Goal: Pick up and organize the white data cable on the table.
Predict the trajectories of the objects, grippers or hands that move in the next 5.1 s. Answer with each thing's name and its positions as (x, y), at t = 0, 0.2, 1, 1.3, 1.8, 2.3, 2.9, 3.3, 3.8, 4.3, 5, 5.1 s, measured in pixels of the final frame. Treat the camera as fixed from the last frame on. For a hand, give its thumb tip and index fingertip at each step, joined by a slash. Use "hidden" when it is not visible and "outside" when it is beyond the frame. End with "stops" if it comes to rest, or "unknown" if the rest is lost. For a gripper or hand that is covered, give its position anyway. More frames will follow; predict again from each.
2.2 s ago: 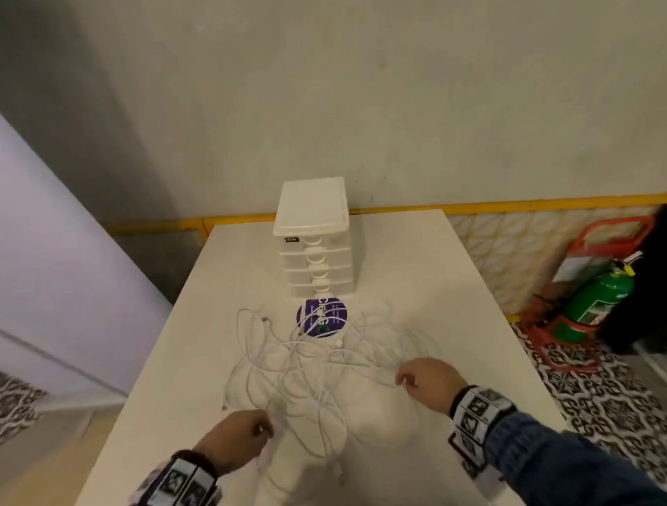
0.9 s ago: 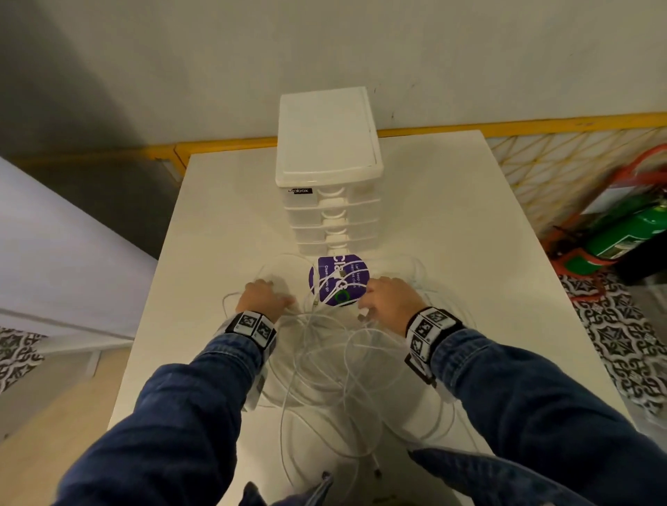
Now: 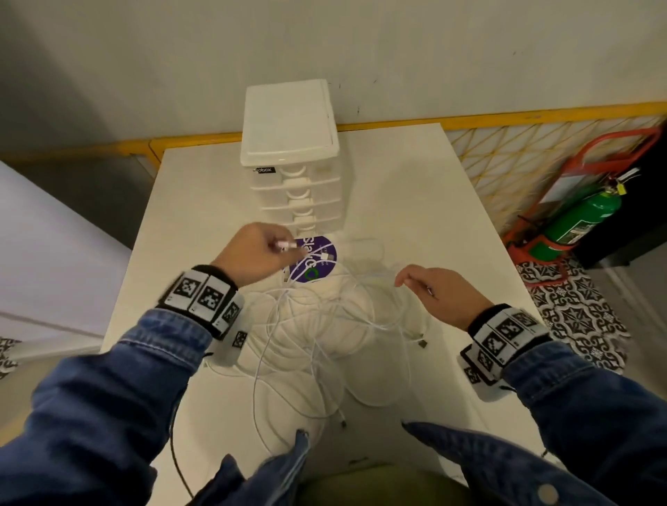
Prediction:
bunch of white data cables: (318, 323) (322, 325) (303, 326) (294, 324) (292, 330) (304, 325) (315, 328) (318, 325) (308, 329) (315, 328) (324, 318) (323, 317)
left hand: (306, 249)/(295, 257) (290, 309)/(279, 311) (231, 333)/(230, 333) (334, 392)/(335, 380) (181, 330)/(197, 334) (260, 315)/(258, 311) (323, 248)/(323, 246) (322, 249)/(329, 236) (315, 230)/(311, 231) (316, 221)/(315, 220) (338, 190)/(326, 176) (337, 190)/(333, 174)
right hand: (406, 279)/(398, 284) (410, 325)/(411, 324) (403, 290)/(405, 291) (364, 283)/(364, 275) (371, 283)/(363, 283) (366, 264)/(368, 263) (369, 289)/(367, 291) (374, 237)/(368, 230) (335, 250)/(332, 239) (351, 237)/(338, 219) (340, 209)/(340, 203) (338, 209)/(340, 209)

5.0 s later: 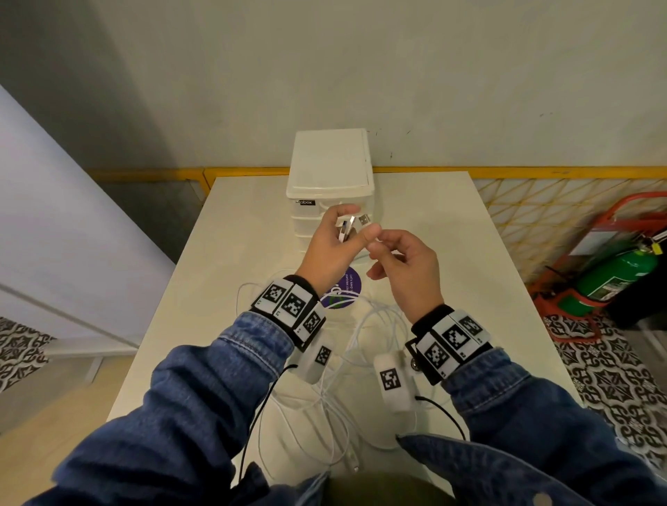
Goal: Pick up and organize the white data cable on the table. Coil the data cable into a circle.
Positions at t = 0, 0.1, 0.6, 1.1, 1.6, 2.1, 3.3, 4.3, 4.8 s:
bunch of white data cables: (349, 339) (349, 338) (351, 337) (349, 335) (348, 318) (336, 329) (351, 303) (345, 282) (325, 289)
left hand: (373, 224)/(362, 212) (372, 224)/(369, 211) (345, 213)/(355, 234) (352, 199)/(365, 223) (275, 179)/(295, 193) (315, 241)/(315, 243) (296, 170)/(295, 202) (274, 134)/(298, 164) (254, 154)/(270, 168)
right hand: (372, 242)/(373, 236) (371, 241)/(373, 241) (356, 251)/(357, 235) (346, 259)/(328, 272) (362, 266)/(360, 278) (353, 265)/(354, 277) (406, 278)/(404, 246) (342, 269)/(345, 275) (334, 287)/(342, 297)

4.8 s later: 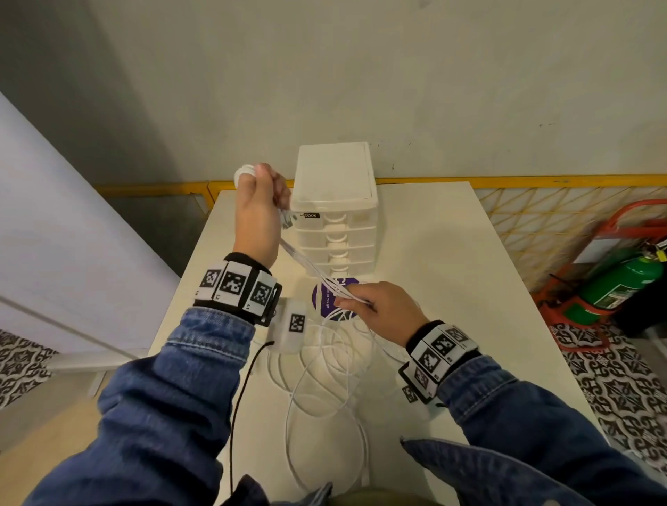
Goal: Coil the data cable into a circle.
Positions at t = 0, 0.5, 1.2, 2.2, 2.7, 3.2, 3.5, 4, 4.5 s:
bunch of white data cables: (331, 303) (350, 317) (356, 294) (321, 285) (358, 280) (345, 244) (346, 247) (354, 247) (323, 238)
left hand: (261, 170)/(277, 184) (379, 282)/(344, 307) (291, 149)/(294, 192) (287, 170)/(297, 190) (366, 236)/(348, 267) (259, 117)/(268, 154) (325, 157)/(321, 199) (355, 178)/(343, 228) (230, 129)/(273, 142)
right hand: (340, 300)/(348, 310) (381, 275)/(375, 277) (373, 300)/(392, 263) (342, 278)/(333, 292) (370, 207)/(363, 218) (378, 302)/(381, 298) (361, 240)/(411, 192) (354, 227)/(355, 207) (344, 280)/(349, 293)

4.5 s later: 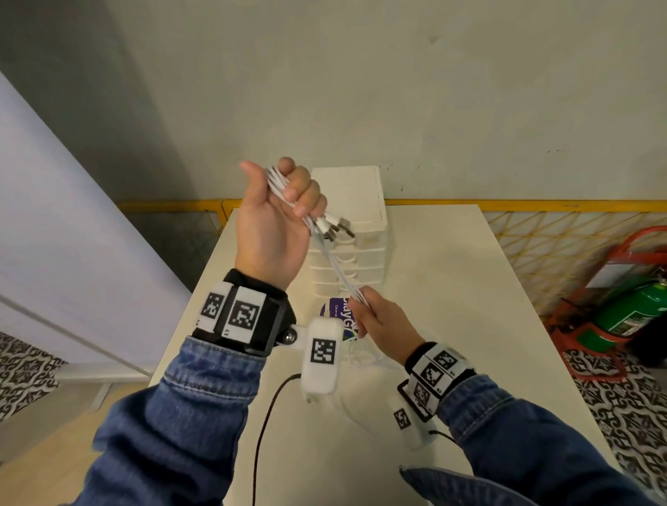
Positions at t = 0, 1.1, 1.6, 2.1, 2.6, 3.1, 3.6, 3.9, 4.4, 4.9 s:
bunch of white data cables: (333, 261) (358, 326) (368, 297) (361, 289) (355, 277) (329, 275) (319, 308) (348, 313) (360, 316) (341, 289)
left hand: (250, 159)/(290, 172) (372, 273)/(353, 305) (351, 226)/(343, 272) (336, 216)/(328, 256) (325, 209)/(333, 254) (280, 203)/(307, 231) (307, 232)/(316, 261) (355, 274)/(344, 318) (369, 281)/(353, 306) (331, 226)/(321, 259)
right hand: (352, 302)/(358, 315) (355, 278)/(342, 272) (364, 298)/(363, 307) (363, 307)/(387, 254) (375, 281)/(361, 283) (355, 311)/(345, 301) (332, 318)/(320, 309) (339, 313)/(341, 306) (361, 296)/(359, 292) (374, 320)/(378, 323)

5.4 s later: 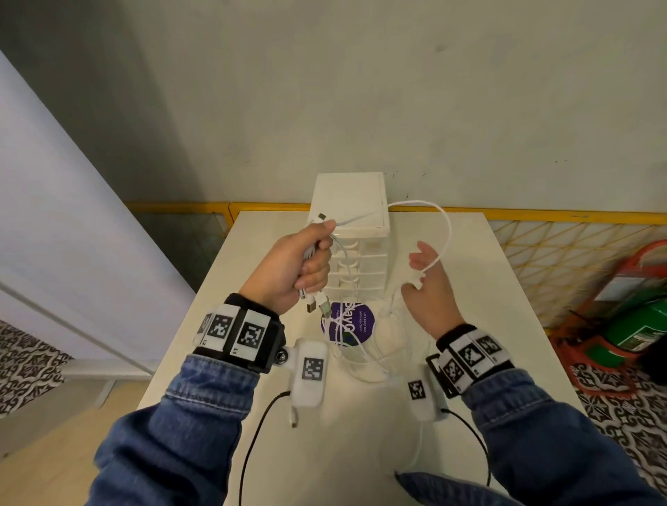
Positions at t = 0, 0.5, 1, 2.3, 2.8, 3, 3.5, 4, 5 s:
bunch of white data cables: (344, 287) (343, 298) (330, 266) (275, 296) (337, 315) (345, 318) (322, 282) (331, 299) (352, 299)
left hand: (331, 222)/(323, 247) (350, 243)/(352, 269) (291, 193)/(329, 212) (201, 217)/(231, 214) (333, 278)/(327, 319) (345, 313)/(321, 318) (259, 249)/(253, 267) (342, 277)/(321, 294) (372, 289)/(354, 310)
right hand: (405, 286)/(414, 246) (363, 270)/(363, 230) (368, 273)/(358, 284) (335, 326)/(341, 339) (354, 288)/(356, 297) (371, 310)/(388, 314) (416, 320)/(424, 320) (347, 296)/(359, 240) (382, 271)/(366, 257)

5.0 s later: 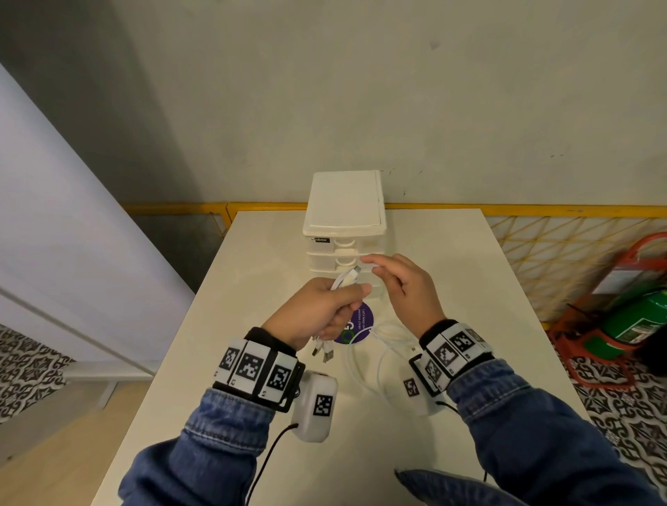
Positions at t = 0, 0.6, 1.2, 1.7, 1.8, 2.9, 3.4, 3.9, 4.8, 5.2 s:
bunch of white data cables: (349, 297) (340, 288) (315, 289) (347, 315) (350, 314) (319, 274) (305, 268) (311, 273) (303, 297) (292, 270)
left hand: (369, 287)/(351, 308) (324, 235)/(350, 280) (275, 218)/(303, 236) (353, 279)/(340, 314) (353, 276)/(349, 328) (261, 242)/(259, 261) (211, 233)/(213, 248) (218, 244)/(223, 256) (232, 258)/(237, 269) (203, 257)/(208, 268)
right hand: (379, 268)/(362, 255) (355, 302)/(346, 313) (335, 346)/(329, 332) (347, 313)/(343, 310) (355, 303)/(356, 297) (402, 338)/(405, 317) (442, 307)/(451, 334) (471, 347)/(474, 356) (372, 376)/(360, 341) (426, 316)/(421, 324)

